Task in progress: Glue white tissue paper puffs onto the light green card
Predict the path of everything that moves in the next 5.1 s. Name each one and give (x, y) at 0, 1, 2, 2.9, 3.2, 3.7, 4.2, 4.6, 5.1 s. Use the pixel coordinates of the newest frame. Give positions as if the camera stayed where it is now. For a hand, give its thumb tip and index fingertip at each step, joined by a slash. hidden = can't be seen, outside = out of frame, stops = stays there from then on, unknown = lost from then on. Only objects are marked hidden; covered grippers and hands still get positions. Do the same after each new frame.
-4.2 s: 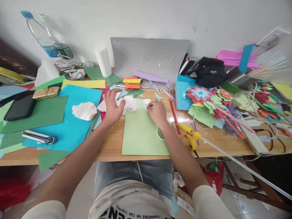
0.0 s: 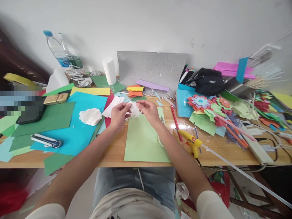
small white tissue piece: (134, 108) (130, 108) (136, 112) (138, 110) stops
left hand: (133, 104)/(130, 107) (122, 97)/(120, 100) (137, 107)/(135, 111) (136, 107)/(134, 107) (137, 108)/(136, 109) (139, 108)/(140, 109) (140, 111)/(138, 112) (137, 109)/(135, 111) (125, 101)/(125, 95)
right hand: (137, 104)/(136, 104) (135, 107)/(135, 105) (136, 113)/(135, 110) (146, 107)/(146, 103) (148, 107)/(144, 108) (140, 111)/(141, 113) (140, 111)/(141, 112) (144, 109)/(144, 111) (142, 110)/(142, 112)

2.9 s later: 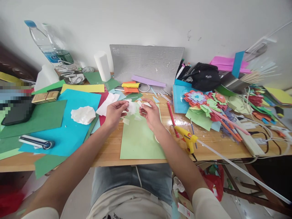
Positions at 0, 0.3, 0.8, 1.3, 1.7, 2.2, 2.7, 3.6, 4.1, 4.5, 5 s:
left hand: (130, 104)/(128, 105) (132, 105)/(130, 106) (133, 105)/(134, 106) (135, 108)/(133, 110) (132, 106)/(130, 108) (119, 98)/(119, 92) (130, 105)/(130, 106) (134, 107)/(134, 109) (133, 106)/(132, 104) (134, 107)/(132, 109) (129, 104)/(127, 107)
right hand: (141, 104)/(142, 100) (143, 104)/(139, 105) (135, 108)/(136, 110) (135, 108)/(136, 109) (139, 106)/(139, 108) (137, 107)/(137, 109) (136, 108)/(135, 108) (134, 113)/(134, 102) (135, 109)/(135, 111) (135, 107)/(137, 112) (135, 107)/(137, 113)

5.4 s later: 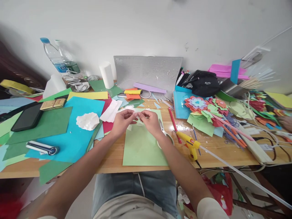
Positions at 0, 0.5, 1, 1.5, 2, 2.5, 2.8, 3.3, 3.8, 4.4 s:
small white tissue piece: hidden (146, 112) (146, 112) (148, 113) (148, 113) (149, 113) (149, 112) (137, 115) stops
left hand: (138, 114)/(136, 115) (127, 109)/(123, 99) (124, 108)/(120, 99) (124, 108)/(124, 103) (129, 112)/(131, 108) (131, 114)/(133, 109) (133, 115)/(135, 111) (138, 114)/(136, 111) (137, 114)/(136, 111) (135, 114)/(133, 112)
right hand: (139, 113)/(140, 119) (147, 115)/(147, 110) (150, 112)/(149, 114) (153, 109)/(151, 109) (151, 114)/(150, 114) (154, 109)/(151, 111) (152, 109)/(150, 109) (137, 115)/(137, 115) (136, 118)/(138, 117) (138, 114)/(138, 116)

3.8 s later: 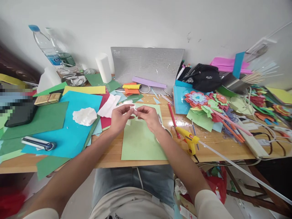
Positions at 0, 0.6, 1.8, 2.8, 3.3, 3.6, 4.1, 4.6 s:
small white tissue piece: (135, 109) (134, 110) (134, 110) (135, 110) (131, 109) (133, 109) (132, 109) (129, 108)
left hand: (135, 108)/(134, 106) (134, 109)/(131, 107) (133, 107)/(134, 110) (134, 109)/(133, 117) (132, 107)/(132, 114) (132, 107)/(132, 114) (131, 107)/(130, 115) (129, 103)/(129, 112)
right hand: (134, 112)/(136, 112) (137, 109)/(136, 111) (136, 108)/(136, 109) (137, 108)/(137, 109) (164, 147)/(158, 150) (202, 196)/(193, 196) (140, 127)/(139, 127) (130, 107)/(129, 109)

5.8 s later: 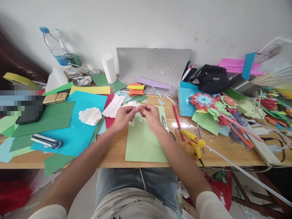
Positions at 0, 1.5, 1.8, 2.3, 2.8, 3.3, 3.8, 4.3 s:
left hand: (139, 109)/(139, 113) (131, 104)/(132, 109) (136, 108)/(135, 113) (138, 108)/(136, 112) (138, 108)/(135, 111) (140, 111)/(137, 111) (133, 105)/(132, 107) (137, 107)/(134, 109)
right hand: (138, 107)/(138, 109) (140, 104)/(139, 103) (137, 106)/(138, 108) (138, 107)/(140, 110) (143, 104)/(145, 107) (139, 108)/(139, 110) (140, 107)/(141, 110) (140, 106)/(139, 107)

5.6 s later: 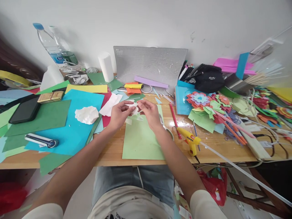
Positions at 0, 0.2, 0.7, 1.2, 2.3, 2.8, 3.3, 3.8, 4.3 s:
small white tissue piece: (136, 108) (134, 108) (136, 108) (136, 108) (136, 109) (134, 108) (132, 108) (129, 109) (129, 109)
left hand: (137, 108)/(134, 105) (135, 105)/(133, 106) (135, 107)/(135, 102) (135, 107)/(136, 107) (137, 108)/(136, 110) (133, 105)/(132, 107) (129, 103)/(128, 103) (123, 101)/(123, 98) (119, 98)/(122, 95)
right hand: (139, 103)/(137, 104) (133, 111)/(133, 104) (141, 102)/(141, 105) (139, 104)/(140, 107) (137, 105)/(138, 110) (137, 105)/(138, 110) (137, 104)/(137, 108) (137, 104)/(135, 102) (138, 102)/(136, 104)

